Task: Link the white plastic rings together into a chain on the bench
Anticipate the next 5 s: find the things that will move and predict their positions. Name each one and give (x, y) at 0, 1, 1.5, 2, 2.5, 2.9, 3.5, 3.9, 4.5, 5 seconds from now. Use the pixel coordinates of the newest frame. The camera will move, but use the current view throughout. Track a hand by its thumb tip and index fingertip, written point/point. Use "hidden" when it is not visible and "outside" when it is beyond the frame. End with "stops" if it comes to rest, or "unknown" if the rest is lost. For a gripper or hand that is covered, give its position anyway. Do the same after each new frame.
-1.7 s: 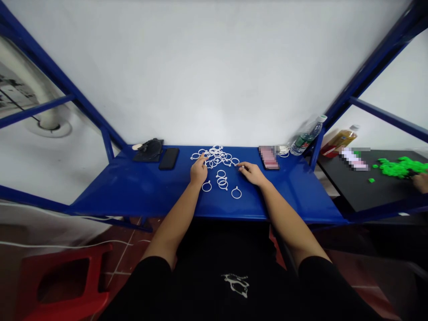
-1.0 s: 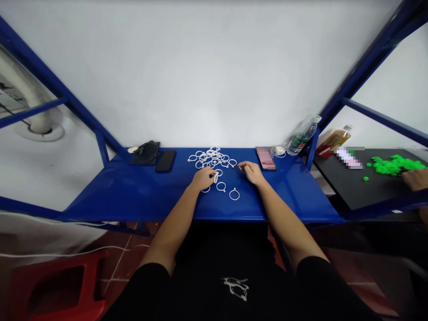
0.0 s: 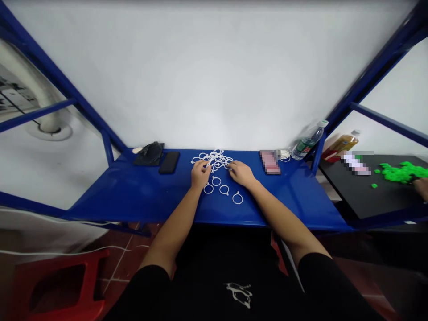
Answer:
white plastic ring: (209, 189) (209, 189) (209, 189) (209, 189) (212, 182) (221, 171) stops
white plastic ring: (224, 189) (224, 189) (224, 189) (224, 189) (224, 189) (224, 189) (231, 176) (232, 177) (232, 178) (235, 165)
left hand: (209, 165)/(209, 162) (202, 158)/(205, 155) (208, 161)/(209, 156) (210, 170)/(206, 172) (213, 180)/(208, 180) (212, 164)/(210, 164) (203, 158)/(206, 155) (202, 160)/(207, 159) (207, 162)/(209, 160) (239, 195)/(239, 188)
right hand: (230, 170)/(226, 166) (234, 160)/(232, 156) (236, 158)/(239, 157) (240, 161)/(240, 159) (232, 165)/(229, 156) (224, 183)/(223, 178) (233, 173)/(233, 173) (236, 183)/(230, 179) (230, 183)/(228, 178) (238, 166)/(235, 166)

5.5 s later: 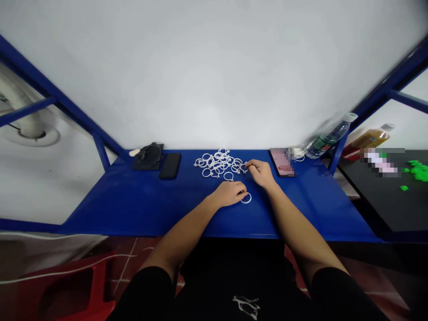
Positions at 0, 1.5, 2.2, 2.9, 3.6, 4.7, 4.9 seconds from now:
left hand: (246, 193)/(245, 193) (213, 163)/(216, 158) (215, 167)/(220, 163) (234, 187)/(228, 165) (226, 171)/(218, 153) (236, 176)/(240, 166) (234, 171)/(237, 164)
right hand: (251, 166)/(245, 168) (235, 167)/(233, 162) (223, 162)/(222, 155) (242, 178)/(237, 165) (245, 173)/(239, 167) (244, 175)/(242, 174) (245, 174)/(243, 174)

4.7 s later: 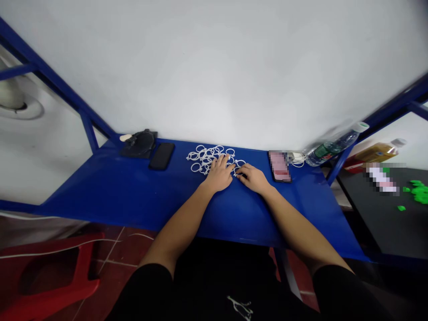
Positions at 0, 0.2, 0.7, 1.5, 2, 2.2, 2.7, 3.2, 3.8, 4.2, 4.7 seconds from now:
white plastic ring: (238, 171) (238, 170) (240, 167) (240, 172) (239, 173) (238, 178) (238, 189) (238, 189) (238, 189) (241, 188) (249, 195)
white plastic ring: (241, 164) (241, 164) (241, 164) (241, 164) (241, 164) (241, 164) (240, 172) (238, 169) (228, 170) (228, 166) (231, 162)
left hand: (229, 175)/(235, 165) (228, 170)/(232, 162) (239, 167)/(239, 166) (238, 168)/(240, 169) (238, 168)/(239, 171) (238, 173)/(239, 176) (239, 175)/(239, 177) (238, 170)/(239, 173) (233, 166)/(233, 170) (221, 166)/(227, 163) (230, 166)/(231, 167)
right hand: (238, 176)/(236, 174) (239, 174)/(237, 174) (243, 168)/(242, 168) (242, 170)/(241, 169) (243, 168)/(242, 168) (246, 166)/(243, 162) (241, 173)/(239, 167) (241, 170)/(240, 170) (239, 172)/(237, 173) (236, 190)/(235, 190) (238, 177)/(236, 172)

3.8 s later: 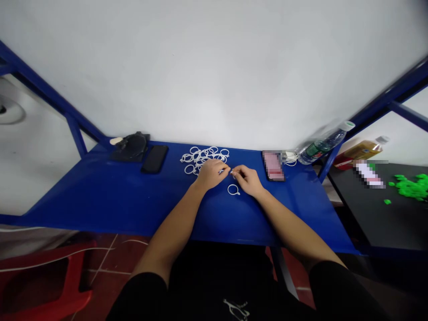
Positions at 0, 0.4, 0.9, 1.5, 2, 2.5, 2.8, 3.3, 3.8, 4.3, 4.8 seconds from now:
white plastic ring: (233, 189) (236, 189) (243, 205) stops
white plastic ring: (222, 171) (222, 166) (225, 162) (236, 171) (236, 180) (236, 185) (246, 189) stops
white plastic ring: hidden hidden hidden hidden hidden hidden (219, 170) (219, 170) (231, 165) (237, 171) (238, 177)
left hand: (228, 167)/(227, 171) (216, 167)/(222, 164) (225, 166)/(226, 167) (237, 173)/(237, 172) (238, 173)/(238, 175) (219, 167)/(223, 164) (211, 168)/(214, 166) (214, 162)/(216, 163) (226, 167)/(230, 165) (235, 171)/(236, 168) (236, 173)/(234, 171)
right hand: (233, 172)/(232, 173) (231, 190)/(230, 191) (232, 178)/(230, 172) (239, 174)/(237, 175) (240, 173)/(240, 178) (231, 187)/(231, 185) (238, 193)/(243, 191) (231, 186)/(232, 183) (235, 175)/(235, 160) (238, 172)/(235, 171) (238, 171)/(238, 173)

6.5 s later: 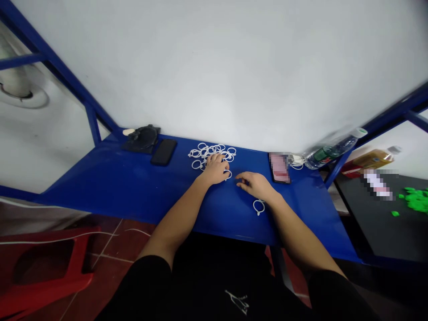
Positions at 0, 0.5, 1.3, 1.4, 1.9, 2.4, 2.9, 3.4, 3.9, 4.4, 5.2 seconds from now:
white plastic ring: (227, 175) (236, 173) (241, 172) (241, 172) (246, 180) (255, 193) stops
white plastic ring: hidden hidden hidden hidden hidden hidden (241, 166) (243, 170) (244, 175) (243, 174) (245, 166)
white plastic ring: hidden hidden hidden hidden hidden hidden (238, 166) (239, 166) (238, 165) (229, 164) (235, 174)
left hand: (228, 172)/(228, 170) (235, 167)/(235, 169) (242, 169)/(243, 170) (242, 169)/(243, 171) (236, 171)/(234, 162) (226, 164)/(229, 162) (237, 164)/(238, 167) (241, 166)/(242, 164) (234, 163)/(240, 155) (225, 162)/(235, 161) (243, 167)/(244, 164)
right hand: (238, 184)/(235, 180) (238, 176)/(235, 174) (244, 169)/(242, 170) (244, 169)/(243, 170) (242, 180)/(243, 181) (244, 181)/(246, 180) (243, 171)/(243, 162) (245, 169)/(244, 165) (244, 170)/(239, 169) (245, 170)/(240, 165) (248, 169)/(246, 160)

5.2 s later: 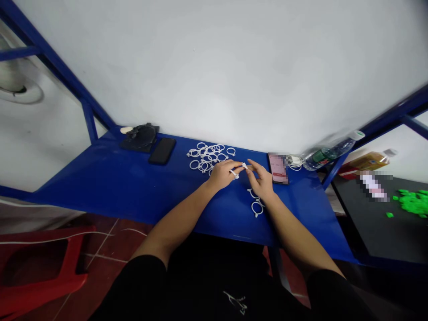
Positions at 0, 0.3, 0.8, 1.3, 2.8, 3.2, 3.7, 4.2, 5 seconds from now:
white plastic ring: (245, 167) (245, 168) (244, 173) (247, 182) hidden hidden hidden hidden hidden
white plastic ring: (235, 175) (235, 177) (235, 178) (233, 178) (251, 185) (250, 190) hidden hidden hidden
white plastic ring: hidden hidden hidden hidden hidden (223, 158) (239, 165) (242, 174) (243, 175)
left hand: (243, 167)/(243, 165) (243, 169)/(243, 168) (243, 171)/(243, 172) (238, 168)/(239, 167) (240, 173)/(242, 171) (225, 165)/(226, 163) (239, 170)/(238, 170) stops
right hand: (248, 170)/(245, 160) (247, 170)/(244, 167) (246, 170)/(244, 172) (246, 177)/(244, 179) (247, 175)/(246, 176) (248, 183)/(245, 184) (245, 170)/(244, 165) (247, 169)/(243, 169) (247, 170)/(245, 172)

